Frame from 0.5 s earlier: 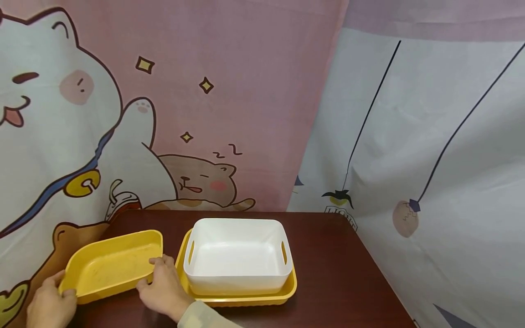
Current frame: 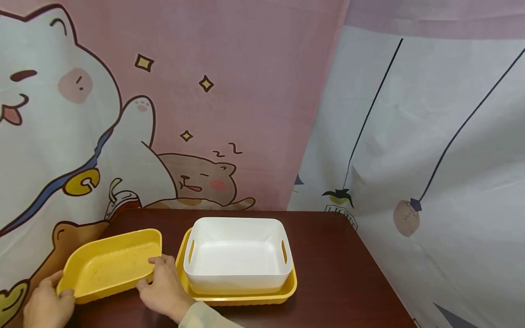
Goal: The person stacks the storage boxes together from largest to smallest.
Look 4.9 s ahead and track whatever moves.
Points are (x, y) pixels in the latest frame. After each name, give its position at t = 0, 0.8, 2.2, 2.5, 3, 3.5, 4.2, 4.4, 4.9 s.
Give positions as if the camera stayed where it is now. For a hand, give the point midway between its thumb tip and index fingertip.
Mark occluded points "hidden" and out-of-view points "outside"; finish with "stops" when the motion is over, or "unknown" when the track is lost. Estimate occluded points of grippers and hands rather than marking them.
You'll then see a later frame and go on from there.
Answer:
small yellow plastic tray: (113, 265) (108, 255) (145, 236) (157, 233) (179, 231) (196, 230) (211, 230) (215, 231) (224, 231)
left hand: (61, 285) (54, 280) (92, 249) (107, 243) (132, 238) (152, 234) (171, 231) (176, 230) (186, 227)
right hand: (147, 272) (150, 262) (194, 232) (207, 231) (229, 228) (244, 225) (259, 224) (262, 225) (269, 227)

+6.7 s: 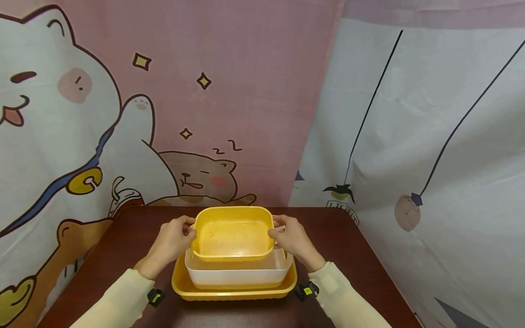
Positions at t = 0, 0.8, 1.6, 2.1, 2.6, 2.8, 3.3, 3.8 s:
small yellow plastic tray: (234, 234) (234, 238) (237, 240) (237, 241) (237, 244) (237, 244) (238, 248) (237, 250)
left hand: (200, 228) (203, 230) (209, 234) (211, 235) (213, 239) (215, 239) (217, 247) (218, 245)
right hand: (275, 226) (275, 230) (274, 233) (275, 237) (277, 239) (274, 239) (270, 240) (267, 243)

